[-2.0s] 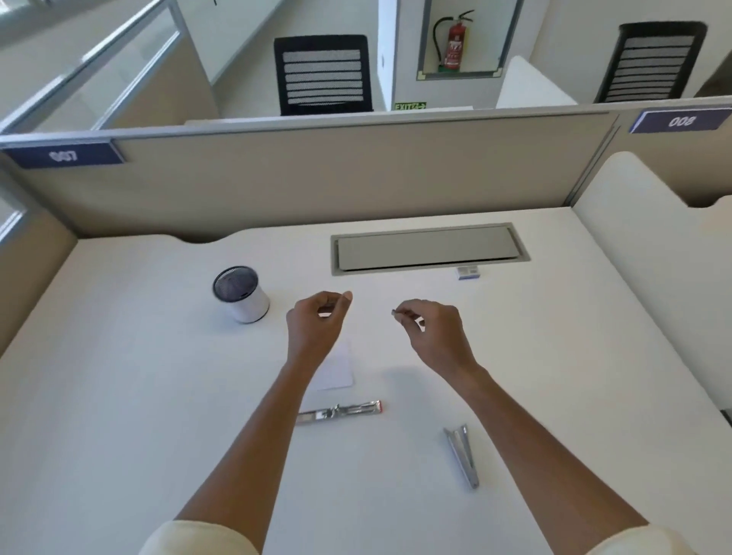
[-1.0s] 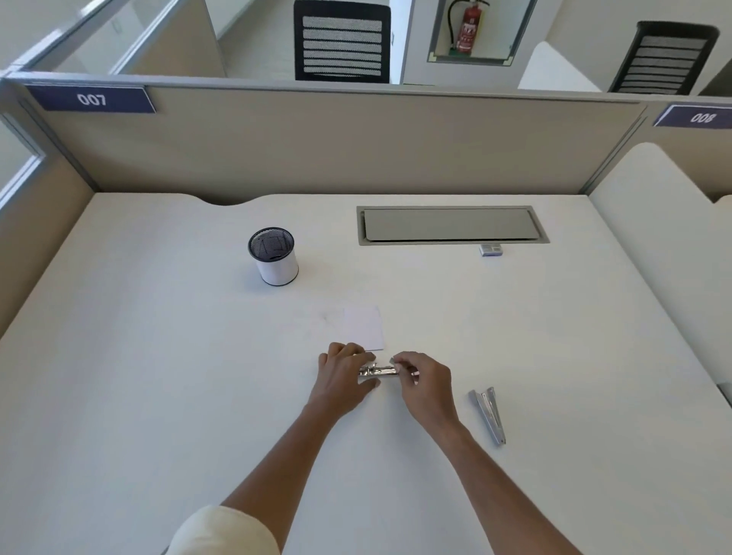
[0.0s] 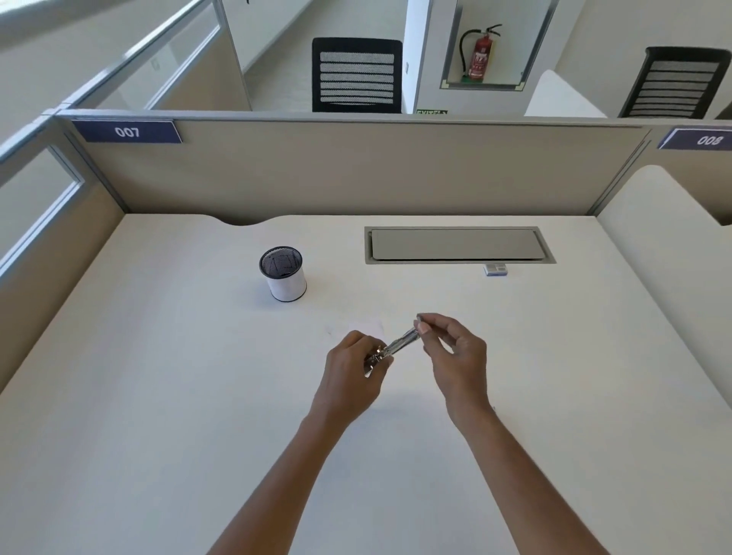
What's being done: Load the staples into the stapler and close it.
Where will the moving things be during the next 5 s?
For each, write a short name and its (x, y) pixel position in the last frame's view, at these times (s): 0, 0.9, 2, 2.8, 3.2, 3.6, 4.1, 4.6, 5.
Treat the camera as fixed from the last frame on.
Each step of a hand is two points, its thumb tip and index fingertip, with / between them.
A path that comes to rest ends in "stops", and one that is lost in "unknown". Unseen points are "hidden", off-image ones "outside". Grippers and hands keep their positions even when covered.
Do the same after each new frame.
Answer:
metal stapler with pink tips: (380, 356) (407, 382) (404, 367) (407, 362) stops
strip of staples: (417, 320) (400, 296) (400, 333) (402, 324) (404, 322) (404, 321) stops
left hand: (385, 357)/(382, 352) (399, 356)/(414, 356) (395, 343)/(406, 333) (399, 334)/(408, 326) (401, 332)/(410, 326) (401, 331)/(410, 325) stops
right hand: (420, 327)/(419, 319) (403, 308)/(397, 295) (412, 334)/(405, 330) (416, 328)/(406, 324) (414, 327)/(405, 324) (414, 327)/(404, 322) (414, 324)/(407, 321) stops

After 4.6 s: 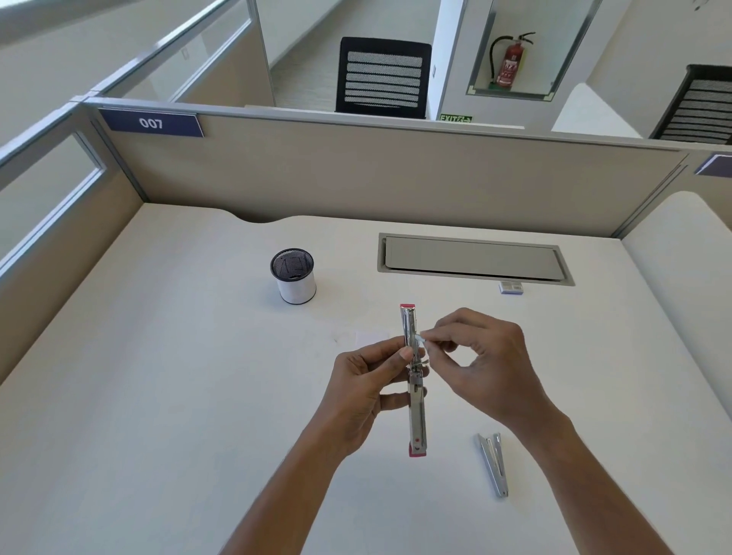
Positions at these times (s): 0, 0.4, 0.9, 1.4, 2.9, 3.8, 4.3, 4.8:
metal stapler with pink tips: (414, 380) (415, 380) (415, 380) (414, 384) (419, 406) (423, 405) (421, 396) (420, 394)
left hand: (410, 350)/(420, 344) (411, 349)/(421, 342) (411, 352)/(421, 343) (411, 353)/(420, 346) (414, 372)/(428, 367) (420, 372)/(432, 369) (417, 363)/(430, 357) (416, 363)/(430, 355)
right hand: (432, 340)/(424, 336) (428, 344)/(421, 341) (429, 348)/(422, 343) (421, 355)/(410, 347) (415, 366)/(421, 346) (424, 328)/(422, 329) (426, 368)/(421, 356) (423, 350)/(421, 340)

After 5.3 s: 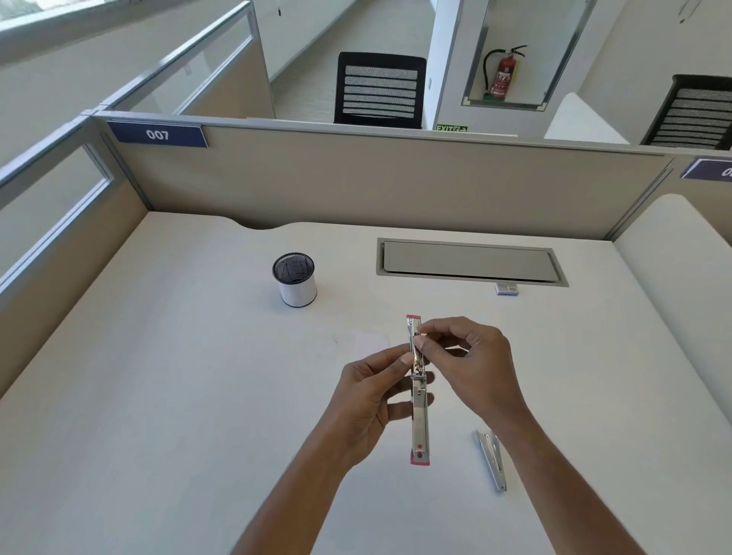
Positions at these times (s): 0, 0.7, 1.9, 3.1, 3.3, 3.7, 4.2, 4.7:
metal stapler with pink tips: (419, 388) (409, 374) (418, 349) (428, 373) (428, 372) (428, 366) (407, 381) (385, 410)
left hand: (415, 359)/(427, 352) (405, 345)/(413, 342) (414, 359)/(424, 347) (439, 388)/(444, 383) (439, 387)/(443, 376) (435, 382)/(438, 366) (403, 381)/(411, 372) (376, 408)/(379, 402)
right hand: (420, 340)/(418, 331) (408, 375)/(410, 362) (422, 331)/(417, 326) (415, 332)/(401, 359) (418, 331)/(403, 355) (424, 324)/(404, 340) (390, 359)/(397, 361) (385, 386)/(386, 407)

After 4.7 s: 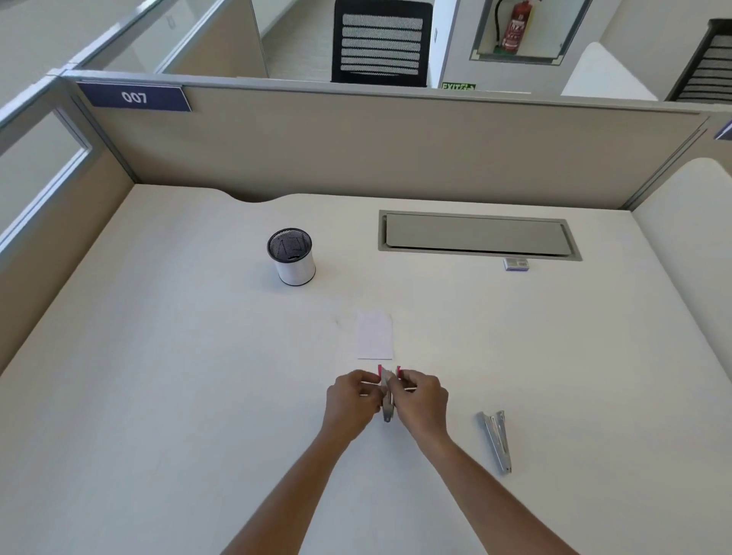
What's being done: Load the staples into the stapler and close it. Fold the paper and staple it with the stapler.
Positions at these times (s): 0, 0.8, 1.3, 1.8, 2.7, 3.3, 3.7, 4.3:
small white paper: (375, 335) (375, 335) (375, 335) (378, 330) (386, 327) (387, 325) (414, 299) (416, 297)
left hand: (379, 392)/(381, 385) (374, 394)/(369, 409) (362, 338)/(345, 334) (369, 334)/(352, 325) (380, 336)/(366, 324) (373, 323)/(368, 318) (372, 319)/(382, 294) (410, 313)/(408, 301)
right hand: (387, 370)/(389, 391) (391, 386)/(392, 406) (389, 337)/(398, 326) (387, 340)/(396, 328) (387, 338)/(397, 329) (401, 327)/(404, 333) (429, 309)/(437, 304) (444, 300)/(431, 300)

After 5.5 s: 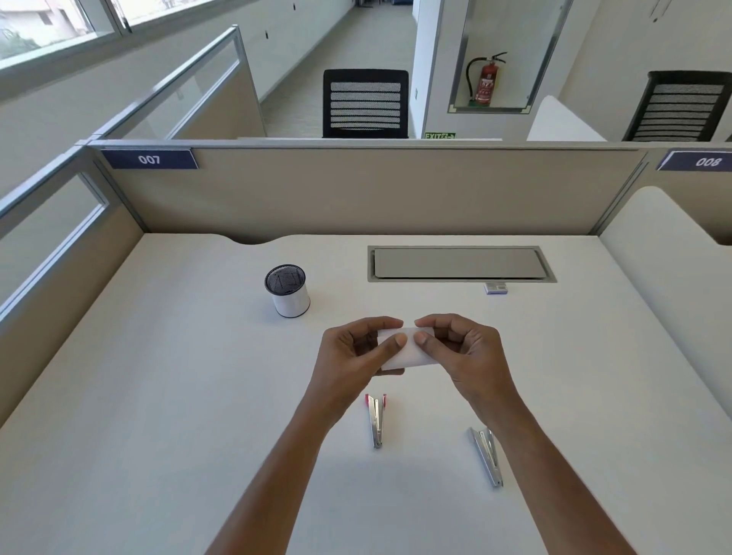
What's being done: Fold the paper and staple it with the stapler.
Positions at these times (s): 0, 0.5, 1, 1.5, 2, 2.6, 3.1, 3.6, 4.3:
small white paper: (407, 348) (405, 350) (407, 350) (408, 346) (408, 338) (408, 331) (406, 330) stops
left hand: (400, 338)/(401, 326) (397, 338)/(397, 334) (394, 337)/(397, 332) (390, 333)/(398, 327) (396, 331)/(399, 313) (404, 340)/(394, 319) (397, 343)/(384, 313) (393, 337)/(376, 308) (390, 340)/(375, 311)
right hand: (418, 336)/(416, 325) (416, 336)/(411, 328) (416, 333)/(411, 329) (418, 331)/(412, 326) (413, 326)/(413, 321) (413, 320)/(413, 314) (411, 318)/(416, 301) (400, 342)/(407, 318) (414, 346)/(423, 334)

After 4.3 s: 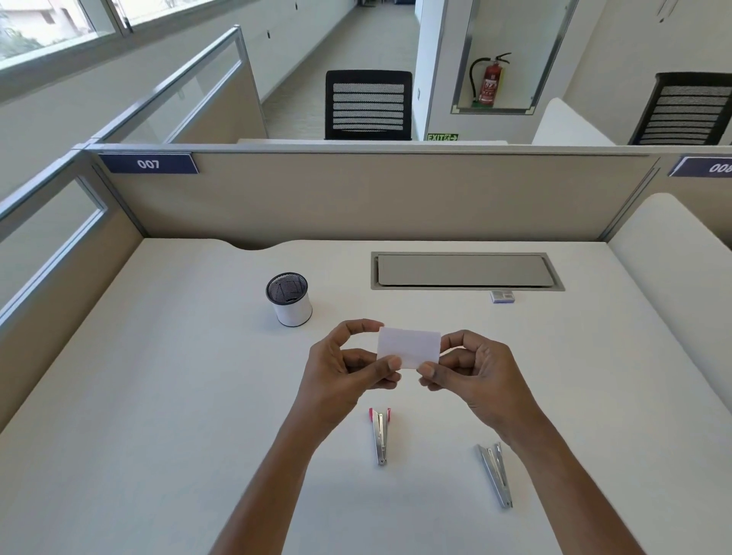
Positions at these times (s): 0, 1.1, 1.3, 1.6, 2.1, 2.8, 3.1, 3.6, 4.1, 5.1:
metal stapler with pink tips: (381, 436) (381, 436) (374, 428) (376, 428) (394, 392) (405, 378) (417, 377) (416, 381) (411, 384) (405, 385)
small white paper: (408, 348) (370, 345) (367, 346) (365, 346) (368, 335) (391, 323) (392, 320) (388, 321) (384, 321) (400, 344)
left hand: (398, 361)/(381, 329) (349, 351)/(351, 346) (346, 352)/(348, 347) (345, 352)/(347, 348) (345, 343)/(345, 335) (376, 344)/(368, 324) (376, 345)/(367, 324) (374, 345)/(365, 324) (372, 346)/(362, 324) (387, 362)/(380, 337)
right hand: (422, 366)/(431, 352) (366, 419)/(395, 402) (362, 418)/(385, 414) (375, 410)/(386, 417) (391, 387)/(401, 362) (410, 351)/(398, 336) (419, 346)/(399, 338) (423, 334)/(400, 340) (418, 337)/(394, 339) (397, 343)/(387, 345)

